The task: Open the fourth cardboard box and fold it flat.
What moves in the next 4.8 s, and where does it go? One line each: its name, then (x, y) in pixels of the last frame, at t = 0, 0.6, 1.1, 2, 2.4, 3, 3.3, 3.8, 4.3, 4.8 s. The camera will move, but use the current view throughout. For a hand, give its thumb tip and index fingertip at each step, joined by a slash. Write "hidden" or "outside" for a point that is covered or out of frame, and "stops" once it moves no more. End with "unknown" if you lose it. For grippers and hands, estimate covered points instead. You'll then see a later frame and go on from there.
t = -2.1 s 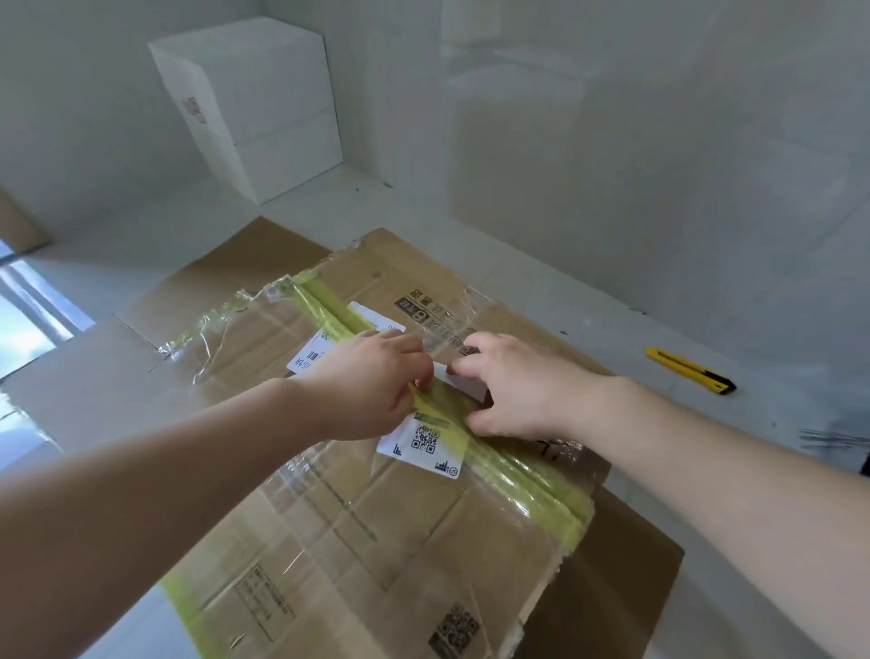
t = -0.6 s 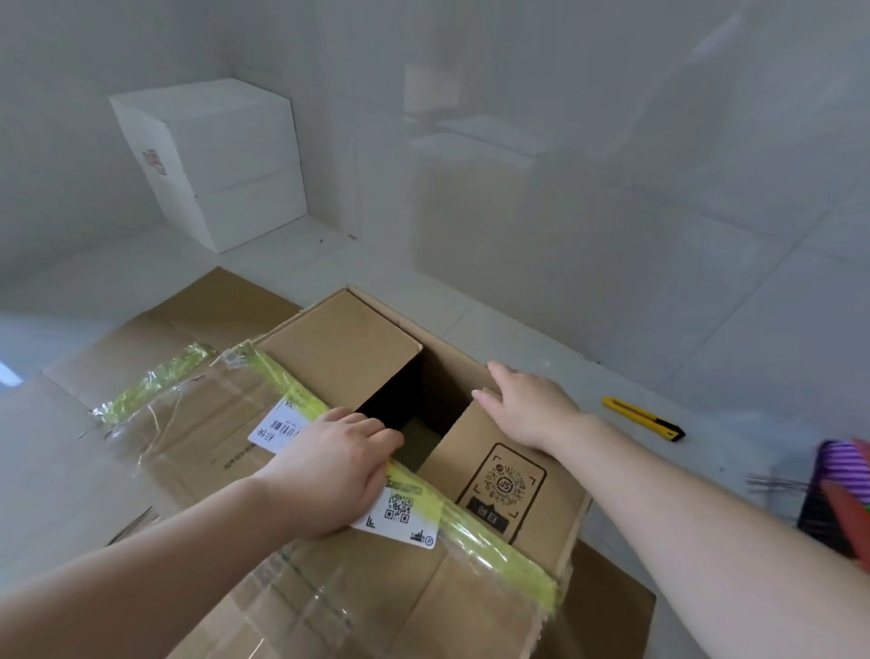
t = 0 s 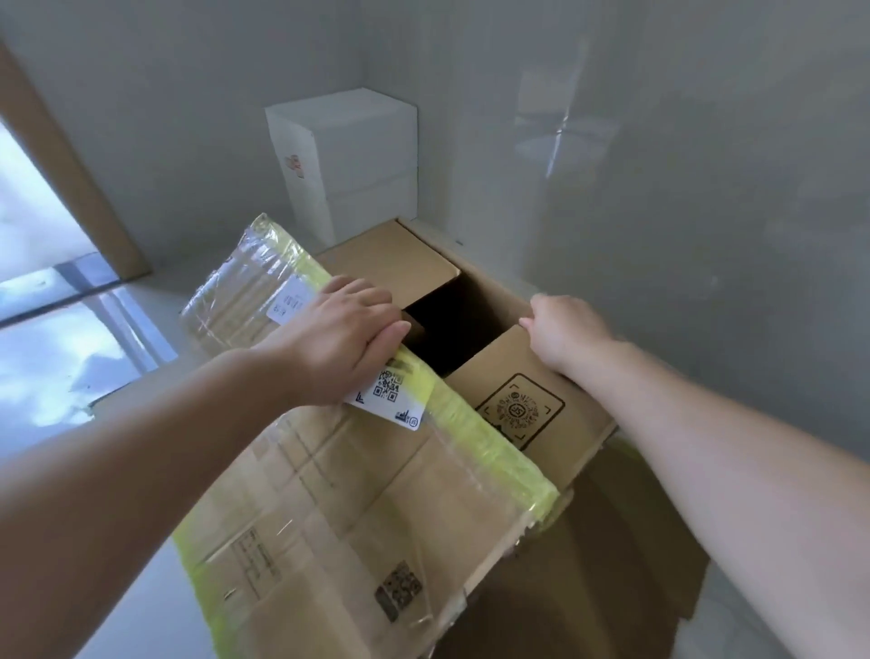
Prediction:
brown SF Express cardboard box with yellow tape: (387, 435) (365, 463) (361, 475) (401, 526) (398, 511) (366, 453) (344, 449) (332, 411) (368, 429) (380, 447)
left hand: (403, 317)/(380, 346) (306, 274)/(233, 336) (294, 402)/(268, 435) (523, 580)/(510, 512) (421, 484)/(402, 445) (278, 396)/(286, 313) (247, 345)/(270, 284) (220, 315)/(186, 271) (397, 603)/(448, 466) (394, 615)/(488, 515)
right hand: (524, 313)/(542, 326) (411, 375)/(430, 402) (394, 364)/(423, 398) (588, 605)/(610, 592) (506, 463)/(521, 470) (394, 389)/(402, 393) (369, 385)/(374, 385) (394, 342)/(393, 336) (531, 389)/(530, 339) (594, 422)/(633, 358)

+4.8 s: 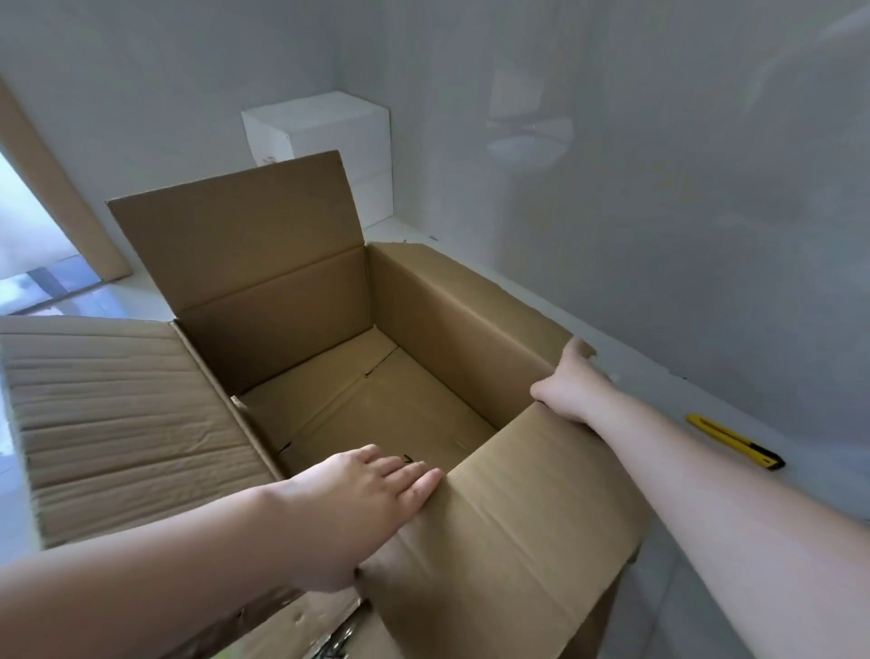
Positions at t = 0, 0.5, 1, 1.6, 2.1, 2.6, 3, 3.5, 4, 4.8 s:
brown SF Express cardboard box with yellow tape: (353, 414) (380, 397) (370, 380) (363, 385) (378, 370) (361, 368) (345, 368) (338, 372) (460, 170) (394, 401)
left hand: (366, 552)/(446, 465) (341, 413)/(415, 378) (384, 379)/(382, 326) (436, 344)/(441, 301) (419, 302)/(452, 266) (355, 348)/(391, 246) (308, 346)/(327, 211) (305, 298)/(319, 213) (378, 34)/(385, 31) (217, 397)/(242, 397)
right hand: (545, 389)/(580, 333) (592, 333)/(582, 353) (641, 375)/(605, 349) (616, 327)/(597, 317) (584, 361)/(595, 362) (466, 317)/(502, 314) (459, 332)/(503, 322) (440, 354)/(479, 347) (698, 76)/(632, 92) (362, 526)/(353, 453)

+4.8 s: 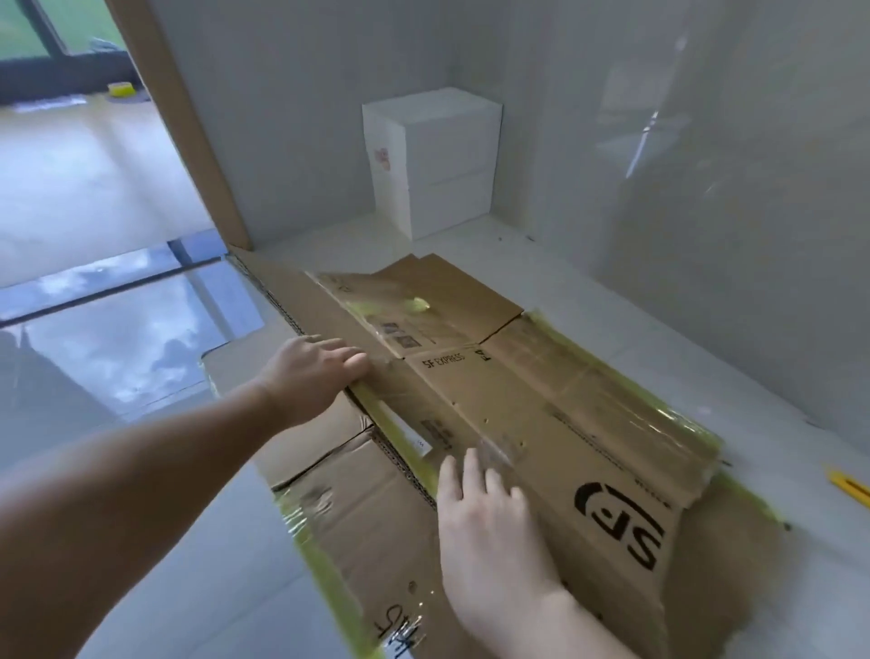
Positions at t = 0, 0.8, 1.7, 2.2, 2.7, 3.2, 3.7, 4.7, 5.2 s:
brown SF Express cardboard box with yellow tape: (496, 401) (460, 446) (458, 441) (472, 437) (473, 438) (475, 461) (478, 467) (465, 462) (473, 464)
stack of flattened cardboard boxes: (374, 503) (374, 503) (374, 503) (374, 503) (374, 503) (374, 503) (374, 503) (374, 503) (276, 435)
left hand: (329, 371)/(350, 374) (293, 480)/(329, 464) (421, 453)/(407, 407) (466, 406)/(463, 370) (481, 387)/(471, 356) (470, 516)/(460, 465) (474, 531)/(457, 477) (360, 513)/(272, 512) (358, 496)/(300, 527)
right hand: (457, 523)/(453, 447) (456, 568)/(463, 540) (470, 528)/(497, 478) (485, 469)/(519, 434) (516, 451)/(548, 423) (553, 553)/(618, 538) (600, 570)/(612, 583) (426, 602)/(459, 528) outside/(398, 606)

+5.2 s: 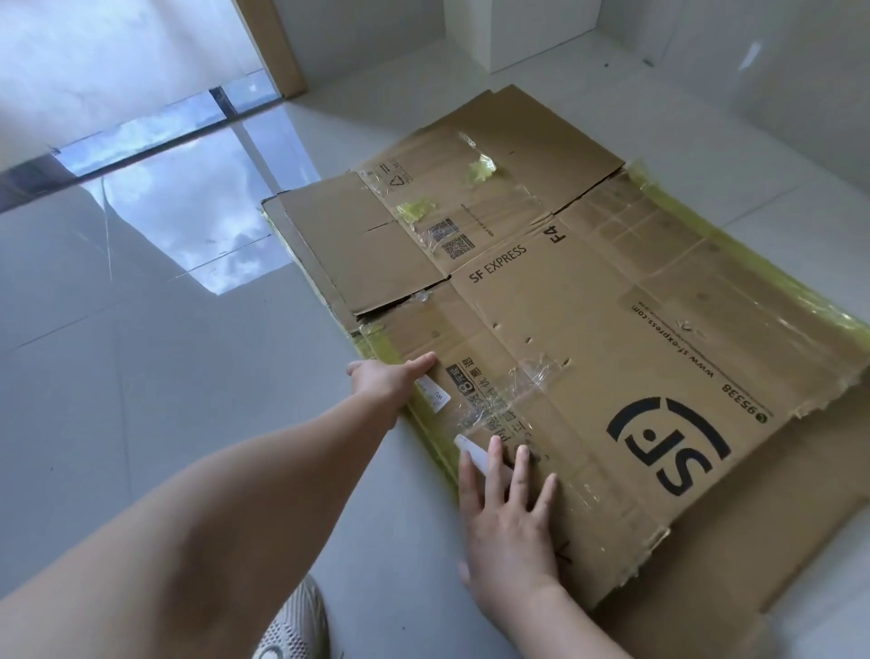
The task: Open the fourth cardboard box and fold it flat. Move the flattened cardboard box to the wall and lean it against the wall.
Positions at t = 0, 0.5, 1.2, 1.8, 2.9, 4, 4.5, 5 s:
brown SF Express cardboard box with yellow tape: (564, 319) (577, 313) (639, 219) (655, 168) hidden hidden hidden hidden
stack of flattened cardboard boxes: (353, 258) (373, 258) (538, 281) (576, 229) hidden hidden hidden hidden
left hand: (436, 346)/(378, 371) (455, 340)/(401, 366) (458, 228)/(427, 195) (484, 150)/(531, 135) unknown
right hand: (464, 537)/(478, 444) (514, 533)/(508, 446) (678, 370)/(657, 289) (790, 295)/(731, 219) unknown

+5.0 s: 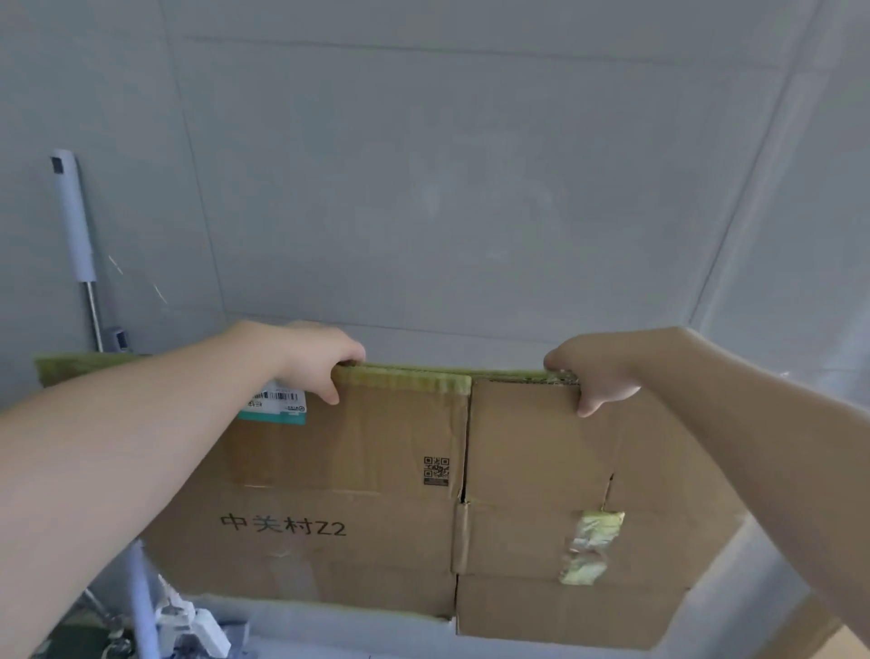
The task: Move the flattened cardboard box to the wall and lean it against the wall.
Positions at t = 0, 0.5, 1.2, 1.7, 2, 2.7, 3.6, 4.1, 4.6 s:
brown SF Express cardboard box with yellow tape: (455, 371) (480, 404) (424, 620) (428, 618) (434, 593) (435, 573) (434, 590) (430, 576) (432, 570)
stack of flattened cardboard boxes: (435, 496) (484, 494) (433, 643) (433, 654) (439, 635) (446, 618) (449, 634) (444, 622) (445, 624)
left hand: (340, 400)/(349, 380) (376, 432)/(381, 413) (372, 621)/(380, 612) (381, 617)/(389, 612) (389, 592)/(400, 583) (401, 590)/(409, 556) (401, 608)/(405, 581) (394, 587)/(394, 576) (397, 587)/(397, 575)
right hand: (579, 415)/(558, 380) (587, 437)/(548, 398) (520, 631)/(505, 622) (513, 635)/(501, 628) (514, 610)/(501, 600) (518, 608)/(518, 575) (515, 622)/(513, 598) (509, 601)/(513, 588) (508, 600)/(510, 583)

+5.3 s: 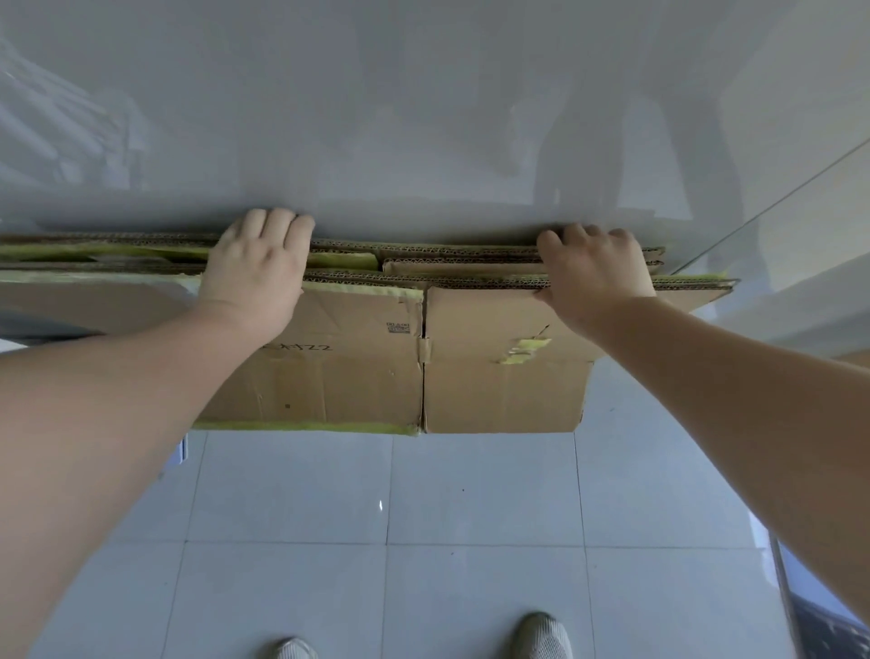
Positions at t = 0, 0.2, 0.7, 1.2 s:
brown SF Express cardboard box with yellow tape: (360, 253) (361, 250) (376, 245) (503, 229)
stack of flattened cardboard boxes: (401, 347) (402, 346) (404, 354) (428, 382)
left hand: (287, 293)/(293, 225) (303, 298)/(309, 232) (344, 278)/(338, 239) (523, 111)/(522, 73)
right hand: (542, 290)/(556, 253) (547, 290)/(561, 252) (573, 277)/(586, 235) (840, 154)/outside

